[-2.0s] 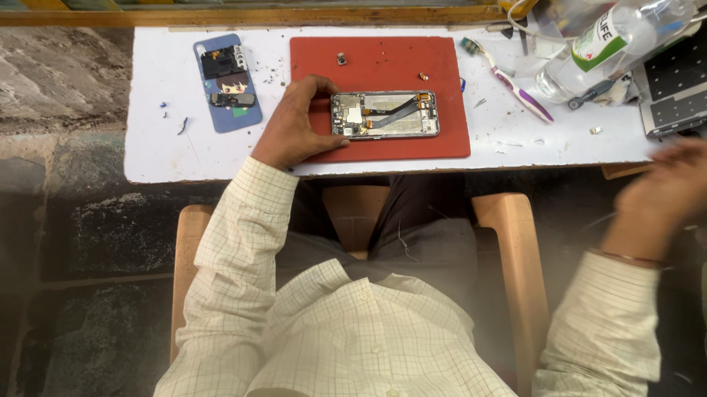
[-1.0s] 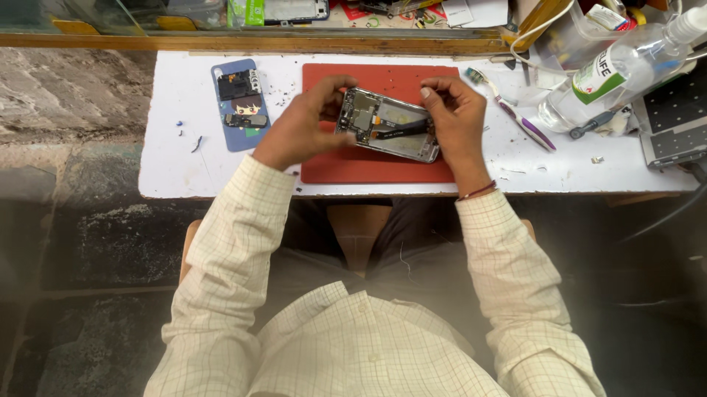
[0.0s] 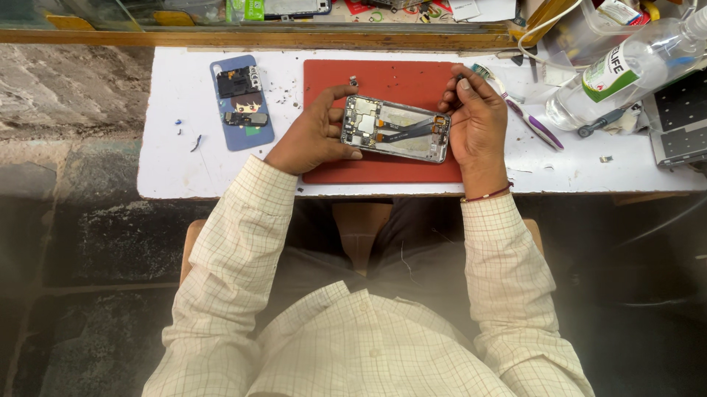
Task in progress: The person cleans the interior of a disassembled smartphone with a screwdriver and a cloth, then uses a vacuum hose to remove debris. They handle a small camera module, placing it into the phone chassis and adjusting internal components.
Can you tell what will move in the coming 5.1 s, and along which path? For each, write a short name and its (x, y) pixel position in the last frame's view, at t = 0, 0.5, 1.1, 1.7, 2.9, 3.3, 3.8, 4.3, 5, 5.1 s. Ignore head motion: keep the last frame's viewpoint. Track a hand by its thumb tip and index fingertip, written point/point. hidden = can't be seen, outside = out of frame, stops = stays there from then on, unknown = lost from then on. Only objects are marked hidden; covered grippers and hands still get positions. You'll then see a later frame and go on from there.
opened smartphone chassis: (395, 129) (402, 130) (402, 134) (402, 134) (403, 135) (395, 118) (405, 95) stops
tiny camera part with gold flex connector: (460, 77) (362, 119) (352, 122) (352, 125) hidden hidden hidden hidden hidden hidden
left hand: (356, 154)/(355, 90) (352, 155)/(360, 88) (350, 145)/(359, 90) (353, 121)/(361, 97) (348, 134)/(361, 97) (361, 113)/(367, 66) (397, 34)/(409, 31) (416, 65)/(417, 33) (415, 59)/(412, 48) (414, 58)/(412, 48)
right hand: (462, 82)/(458, 70) (373, 120)/(373, 112) (359, 126)/(356, 121) (362, 129)/(358, 125) (359, 129)/(359, 121) (416, 97)/(422, 95) (451, 60)/(455, 47) (438, 30)/(443, 18) (418, 45)/(423, 32) (417, 45)/(423, 32)

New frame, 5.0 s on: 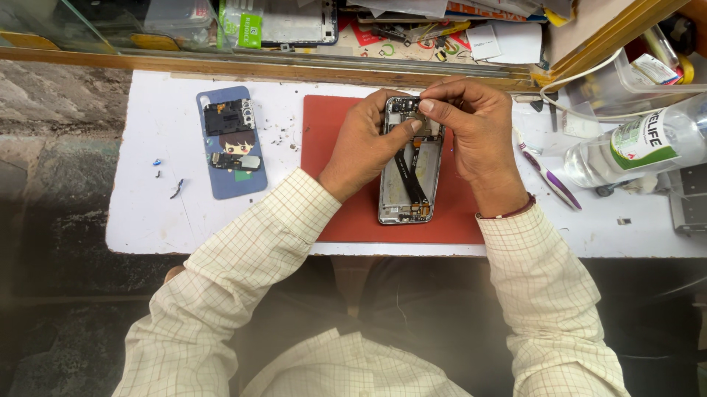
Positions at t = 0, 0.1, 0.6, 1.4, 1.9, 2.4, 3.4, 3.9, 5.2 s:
opened smartphone chassis: (411, 161) (410, 161) (409, 162) (407, 163) (407, 164) (406, 162) (405, 150) (418, 166) (410, 215)
left hand: (419, 123)/(417, 106) (418, 121)/(417, 107) (404, 114)/(415, 107) (403, 97)/(405, 103) (403, 97)/(406, 104) (405, 98)/(403, 101) (390, 91)/(390, 98) (370, 129)/(373, 123) (352, 208)/(351, 203)
right hand: (424, 107)/(431, 94) (423, 108)/(430, 95) (419, 109)/(425, 98) (424, 109)/(432, 94) (417, 108)/(428, 94) (417, 112)/(427, 85) (403, 99)/(405, 99) (405, 136)/(402, 117) (380, 213)/(372, 204)

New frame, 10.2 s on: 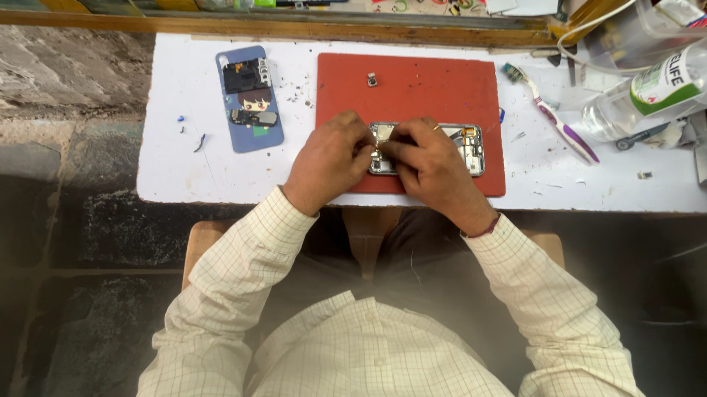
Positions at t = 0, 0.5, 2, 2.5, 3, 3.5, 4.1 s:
left hand: (369, 147)/(365, 145) (369, 150)/(364, 147) (366, 149)/(367, 145) (370, 148)/(366, 145) (374, 148)/(370, 141) (374, 145)/(372, 140) (348, 158)/(361, 142)
right hand: (398, 154)/(383, 143) (403, 152)/(391, 138) (388, 156)/(378, 144) (399, 153)/(386, 137) (393, 152)/(387, 135) (389, 147)/(385, 139) (381, 146)/(378, 135)

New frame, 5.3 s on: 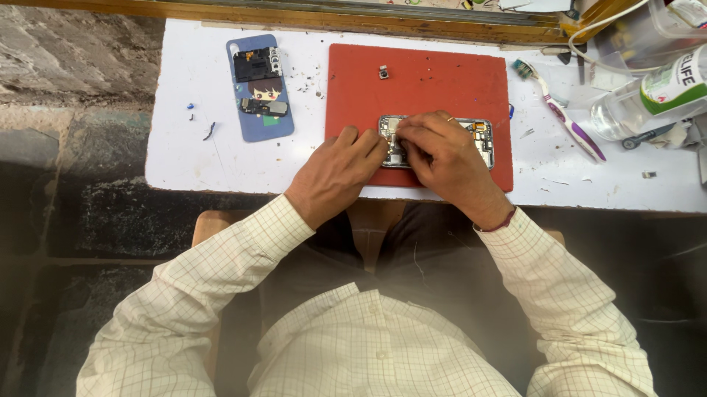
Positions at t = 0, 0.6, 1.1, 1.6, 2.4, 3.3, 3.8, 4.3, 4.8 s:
opened smartphone chassis: (435, 142) (438, 133) (433, 96) (433, 94) (427, 94) (431, 137) (423, 133) stops
left hand: (360, 161)/(376, 141) (379, 144)/(371, 114) (414, 63)/(420, 49) (417, 61)/(420, 40) (410, 58)/(416, 40) (362, 36)/(379, 56) (343, 30)/(357, 42) (335, 36)/(342, 35) (345, 39)/(349, 39)
right hand: (404, 144)/(399, 132) (422, 160)/(453, 84) (458, 51)/(473, 21) (447, 34)/(461, 11) (446, 76)/(451, 48) (440, 132)/(424, 106) (427, 102)/(427, 89) (375, 75)/(390, 75) (389, 78)/(391, 66)

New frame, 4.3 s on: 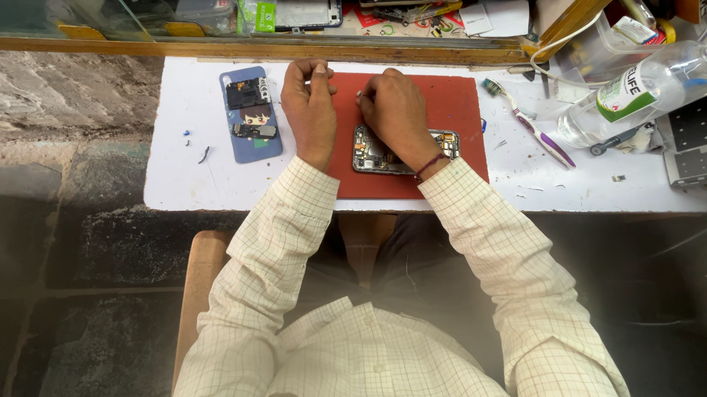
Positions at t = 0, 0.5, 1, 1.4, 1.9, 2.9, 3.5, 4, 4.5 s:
square black camera module: (360, 96) (364, 98) (368, 87) (371, 92) (364, 108) (363, 110) (359, 111) (359, 111) hidden
white cleaning cloth: (641, 140) (641, 140) (641, 140) (641, 140) (641, 140) (641, 140) (641, 132) (684, 146) (571, 124)
left hand: (319, 66)/(326, 65) (328, 68)/(332, 68) (361, 82)/(364, 75) (362, 90)/(365, 86) (357, 105)/(357, 102) (353, 102)/(351, 102) (331, 80)/(333, 81) (323, 72)/(323, 64) (371, 79)/(366, 72)
right hand: (359, 100)/(372, 98) (371, 102)/(373, 90) (376, 87)/(372, 78) (380, 88)/(375, 81) (493, 87)/(494, 77) (639, 147)/(646, 133) (643, 149)/(646, 142) (702, 148)/(696, 150) (584, 135)/(614, 117)

